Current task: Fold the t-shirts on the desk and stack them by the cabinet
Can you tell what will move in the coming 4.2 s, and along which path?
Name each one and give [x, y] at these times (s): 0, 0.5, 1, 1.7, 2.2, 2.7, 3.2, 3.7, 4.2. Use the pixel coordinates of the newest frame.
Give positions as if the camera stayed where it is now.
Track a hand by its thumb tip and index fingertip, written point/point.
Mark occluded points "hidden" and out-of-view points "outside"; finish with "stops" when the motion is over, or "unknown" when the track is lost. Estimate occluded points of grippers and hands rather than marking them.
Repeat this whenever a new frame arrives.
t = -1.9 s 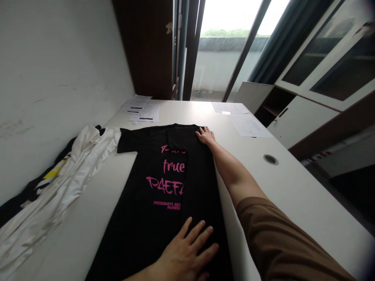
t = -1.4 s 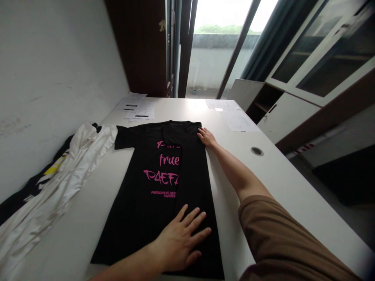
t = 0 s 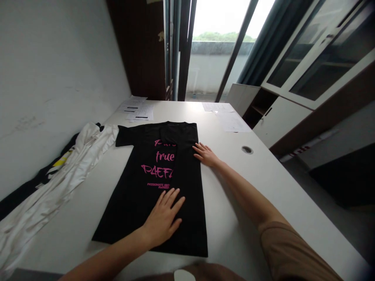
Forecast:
left hand: [180, 219]/[187, 199] [166, 227]/[175, 214] [163, 239]/[175, 230] [207, 233]/[214, 211] [206, 235]/[215, 218] [191, 213]/[198, 194] [124, 147]/[122, 143] [132, 136]/[132, 130] [154, 157]/[158, 153]
right hand: [194, 155]/[192, 146] [187, 143]/[188, 136] [187, 141]/[188, 135] [188, 136]/[191, 130] [189, 129]/[192, 125] [186, 133]/[188, 128] [174, 146]/[173, 140] [174, 145]/[173, 140] [167, 143]/[169, 132]

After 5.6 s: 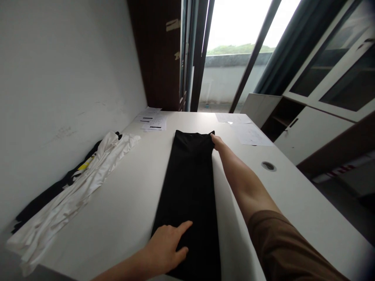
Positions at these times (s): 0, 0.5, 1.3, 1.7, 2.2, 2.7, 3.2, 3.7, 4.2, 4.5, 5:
black t-shirt with pink lettering: [189, 190] [189, 191] [188, 188] [188, 187] [188, 186] [188, 187] [188, 192] [188, 193] [190, 206] [188, 206] [188, 196]
left hand: [185, 252]/[191, 222] [187, 271]/[204, 257] [190, 220]/[198, 206] [191, 224]/[200, 205] [190, 224]/[199, 204] [195, 234]/[200, 209] [201, 251]/[208, 226] [186, 212]/[196, 206] [186, 201]/[192, 195] [184, 168]/[184, 160] [183, 148]/[178, 142]

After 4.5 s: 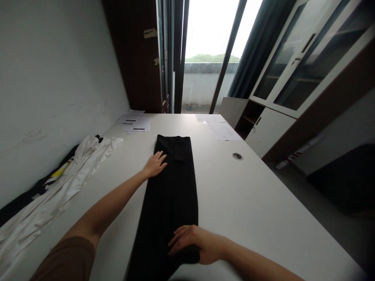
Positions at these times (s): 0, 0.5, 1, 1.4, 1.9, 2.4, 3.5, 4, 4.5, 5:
black t-shirt with pink lettering: [170, 195] [171, 188] [171, 186] [172, 189] [169, 182] [170, 207] [172, 173] stops
left hand: [167, 164]/[167, 156] [166, 147]/[161, 141] [165, 146]/[162, 140] [153, 189]/[161, 184] [149, 223]/[158, 213] [145, 222]/[152, 228] [158, 149]/[158, 150] [166, 158]/[165, 151] [170, 163]/[168, 154] [166, 155]/[162, 148]
right hand: [183, 264]/[169, 260] [187, 261]/[172, 255] [189, 259]/[174, 254] [185, 237]/[176, 232] [186, 222]/[180, 218] [193, 226]/[186, 226] [183, 147]/[184, 142] [183, 149]/[183, 145] [173, 162]/[175, 155] [173, 154]/[175, 148]

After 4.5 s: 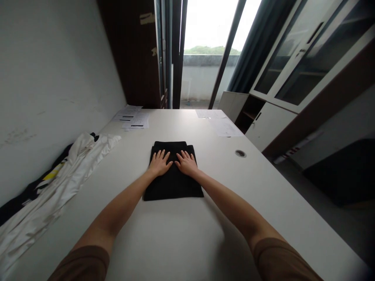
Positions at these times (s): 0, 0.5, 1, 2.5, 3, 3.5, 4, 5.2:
left hand: [172, 162]/[169, 153] [167, 153]/[163, 146] [177, 163]/[175, 155] [162, 189]/[158, 170] [169, 200]/[178, 190] [173, 211]/[183, 199] [174, 212]/[184, 198] [177, 155]/[173, 147]
right hand: [175, 161]/[176, 153] [174, 152]/[176, 146] [181, 152]/[183, 146] [170, 190]/[169, 175] [181, 179]/[178, 174] [180, 173]/[178, 171] [178, 157]/[179, 149] [187, 183]/[185, 169]

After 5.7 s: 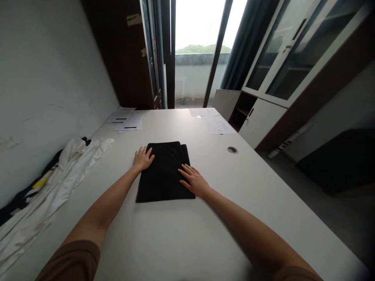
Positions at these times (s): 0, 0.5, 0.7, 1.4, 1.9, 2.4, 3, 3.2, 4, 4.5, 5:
black t-shirt with pink lettering: [165, 171] [165, 171] [162, 170] [161, 170] [160, 169] [162, 170] [162, 171] [159, 171] [171, 166] [226, 152] [227, 151]
left hand: [154, 156]/[151, 149] [152, 176]/[152, 164] [159, 193]/[163, 176] [158, 190]/[163, 181] [156, 189]/[161, 186] [159, 190]/[154, 192] [149, 177]/[144, 185] [146, 174]/[142, 181] [146, 174]/[142, 180] [149, 175]/[146, 181] [150, 176]/[149, 180]
right hand: [180, 182]/[178, 170] [182, 178]/[179, 169] [175, 186]/[170, 175] [175, 189]/[172, 187] [173, 195]/[168, 191] [175, 189]/[178, 190] [183, 177]/[188, 175] [179, 177]/[181, 168] [188, 158]/[184, 151] [241, 149]/[236, 144] [248, 150]/[245, 148]

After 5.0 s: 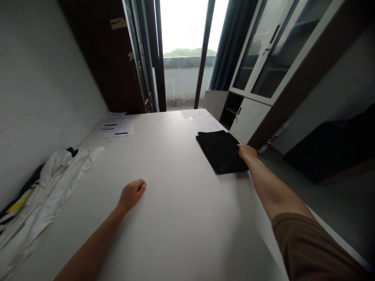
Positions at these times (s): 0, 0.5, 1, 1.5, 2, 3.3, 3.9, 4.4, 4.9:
white t-shirt: [38, 203] [38, 203] [38, 203] [38, 203] [8, 242] [110, 208] [144, 218] [149, 217] [149, 218]
left hand: [145, 185]/[145, 189] [144, 186]/[146, 189] [144, 186]/[145, 189] [143, 185]/[144, 189] [73, 189]/[71, 187] [125, 198]/[124, 195] [140, 189]/[140, 192] [145, 198]/[148, 191] [145, 198]/[148, 190]
right hand: [241, 149]/[238, 147] [211, 157]/[213, 150] [213, 160]/[209, 153] [179, 172]/[177, 166] [169, 166]/[167, 161] [150, 185]/[146, 181] [166, 166]/[167, 165] [172, 164]/[175, 164] [172, 166]/[172, 166]

